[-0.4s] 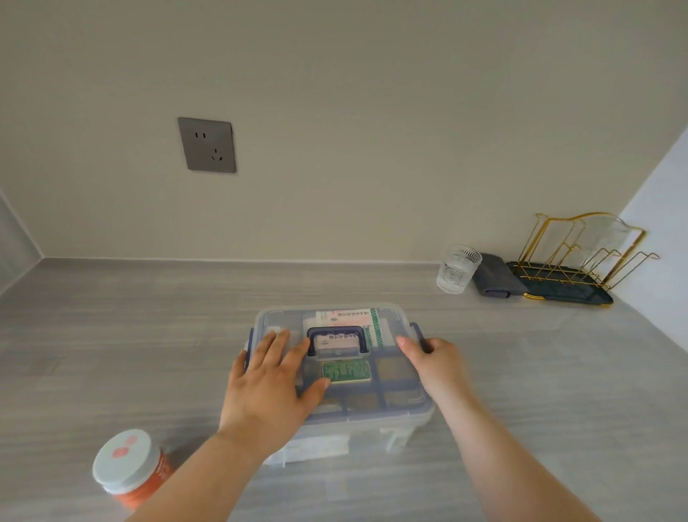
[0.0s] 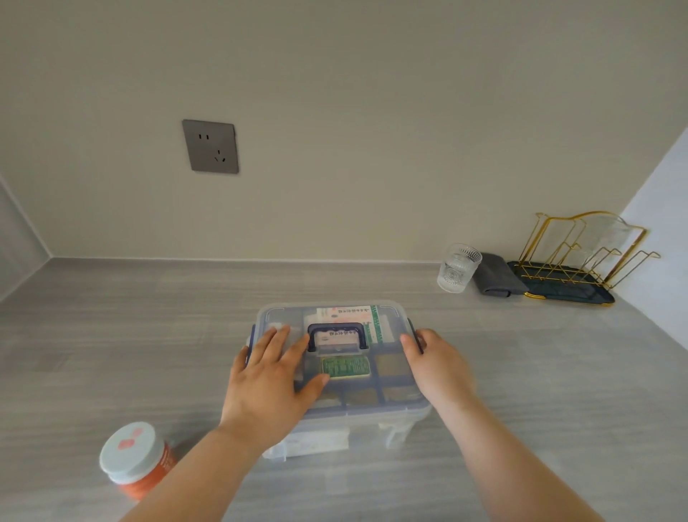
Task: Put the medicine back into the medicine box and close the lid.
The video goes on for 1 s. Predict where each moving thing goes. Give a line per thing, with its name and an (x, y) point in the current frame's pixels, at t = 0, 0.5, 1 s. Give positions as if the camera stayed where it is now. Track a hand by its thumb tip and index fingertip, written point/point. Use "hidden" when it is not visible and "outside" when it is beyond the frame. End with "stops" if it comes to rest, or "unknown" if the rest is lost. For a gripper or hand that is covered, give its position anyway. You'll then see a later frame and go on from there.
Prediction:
clear plastic medicine box with blue handle: (337, 373) (347, 334) (358, 265)
left hand: (328, 367)/(309, 318) (341, 368)/(334, 312) (351, 281)/(353, 249)
right hand: (404, 331)/(413, 333) (371, 363)/(370, 313) (373, 283)/(377, 252)

